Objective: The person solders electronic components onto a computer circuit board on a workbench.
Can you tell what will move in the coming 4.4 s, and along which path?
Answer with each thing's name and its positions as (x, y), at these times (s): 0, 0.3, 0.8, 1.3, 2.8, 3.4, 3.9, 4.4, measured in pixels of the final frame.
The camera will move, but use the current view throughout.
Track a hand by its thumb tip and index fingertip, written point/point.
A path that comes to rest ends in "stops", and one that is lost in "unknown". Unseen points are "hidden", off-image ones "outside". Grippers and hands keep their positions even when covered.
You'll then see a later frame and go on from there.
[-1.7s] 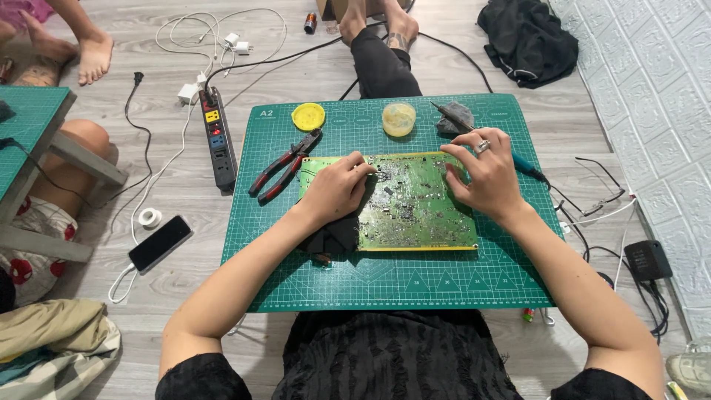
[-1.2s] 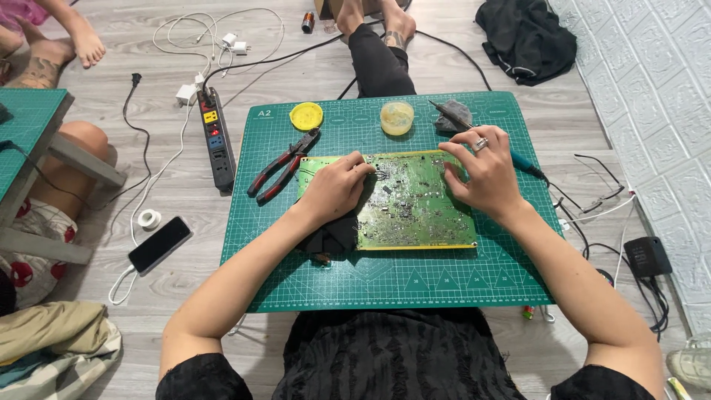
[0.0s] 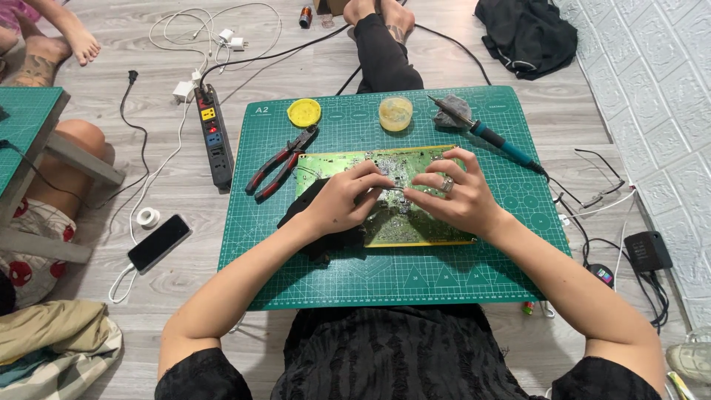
thin silver tweezers: (391, 188) (388, 186) (375, 173) stops
left hand: (379, 194)/(391, 185) (379, 192)/(391, 183) (367, 179)/(374, 170) (369, 182)/(374, 172) (369, 184)/(373, 173) (370, 186)/(373, 173) stops
right hand: (416, 197)/(406, 192) (417, 197)/(408, 193) (427, 184)/(434, 183) (426, 192)/(437, 190) (434, 184)/(423, 178) (431, 183)/(430, 179) (432, 185)/(438, 183) (432, 183)/(433, 180)

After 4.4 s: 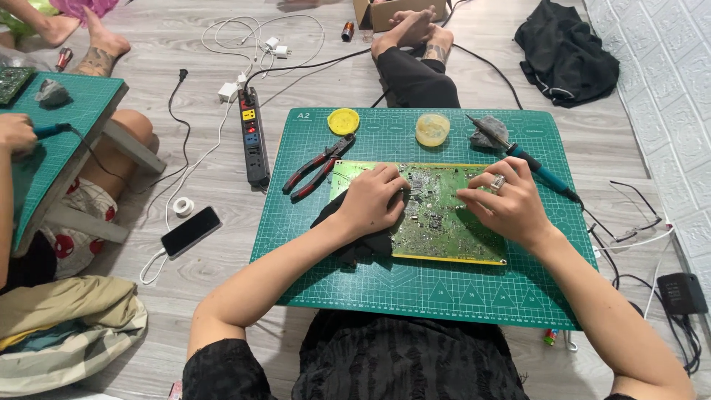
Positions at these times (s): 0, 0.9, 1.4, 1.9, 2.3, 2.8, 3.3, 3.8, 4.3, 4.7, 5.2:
thin silver tweezers: (404, 187) (406, 185) (407, 186) (409, 189) (408, 189) (410, 190) (411, 195) (427, 192) (422, 199) (421, 195) (415, 192)
left hand: (401, 199)/(403, 189) (402, 198)/(405, 184) (403, 198)/(405, 184) (407, 200)/(408, 183) (407, 201)/(407, 184) (408, 200)/(412, 184) (411, 203)/(419, 193) (426, 200)/(446, 189) (432, 206)/(444, 200) (434, 205)/(439, 201) (429, 203)/(436, 195)
right hand: (463, 198)/(463, 196) (459, 199)/(460, 195) (460, 199)/(459, 196) (450, 208)/(453, 203) (451, 206)/(457, 202) (449, 214)/(446, 207) (448, 213)/(447, 209) (452, 195)/(450, 187) (444, 201)/(441, 195) (440, 206)/(437, 198) (444, 207)/(428, 188)

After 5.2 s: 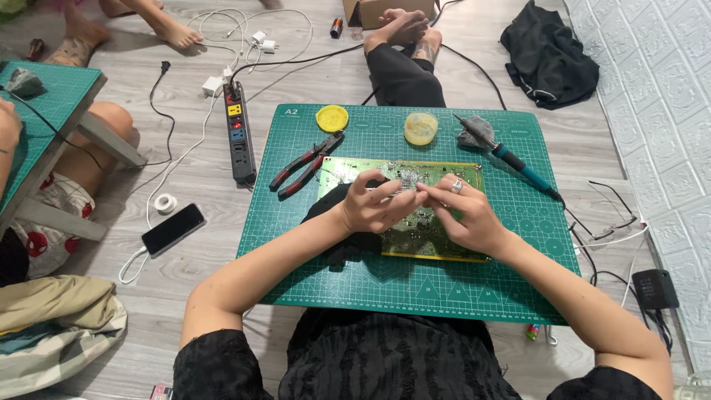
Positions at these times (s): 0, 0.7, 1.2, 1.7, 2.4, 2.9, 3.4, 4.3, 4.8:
thin silver tweezers: (404, 190) (396, 186) (390, 183) stops
left hand: (418, 202)/(425, 193) (418, 189)/(414, 185) (401, 172)/(398, 169) (400, 186)/(398, 183) (403, 186)/(400, 183) (396, 180)/(395, 172) (401, 183)/(403, 173) stops
right hand: (433, 205)/(417, 186) (439, 206)/(422, 188) (455, 183)/(442, 167) (460, 179)/(446, 165) (459, 176)/(446, 162) (375, 27)/outside unknown

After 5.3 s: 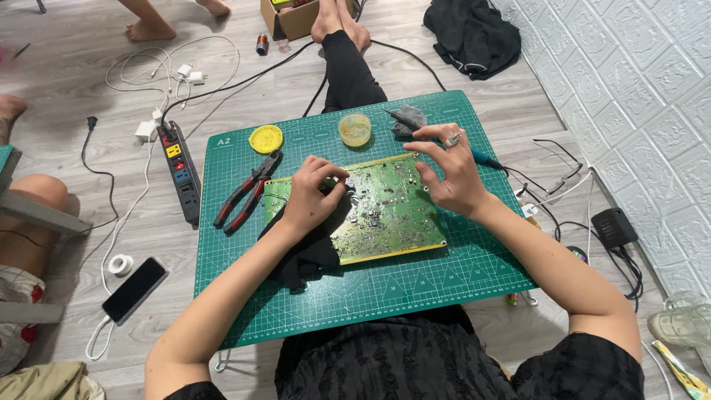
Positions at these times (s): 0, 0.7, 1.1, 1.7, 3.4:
right hand: (417, 165)/(410, 149) (419, 162)/(411, 148) (416, 162)/(409, 149) (418, 160)/(408, 148) (540, 219)/(542, 219)

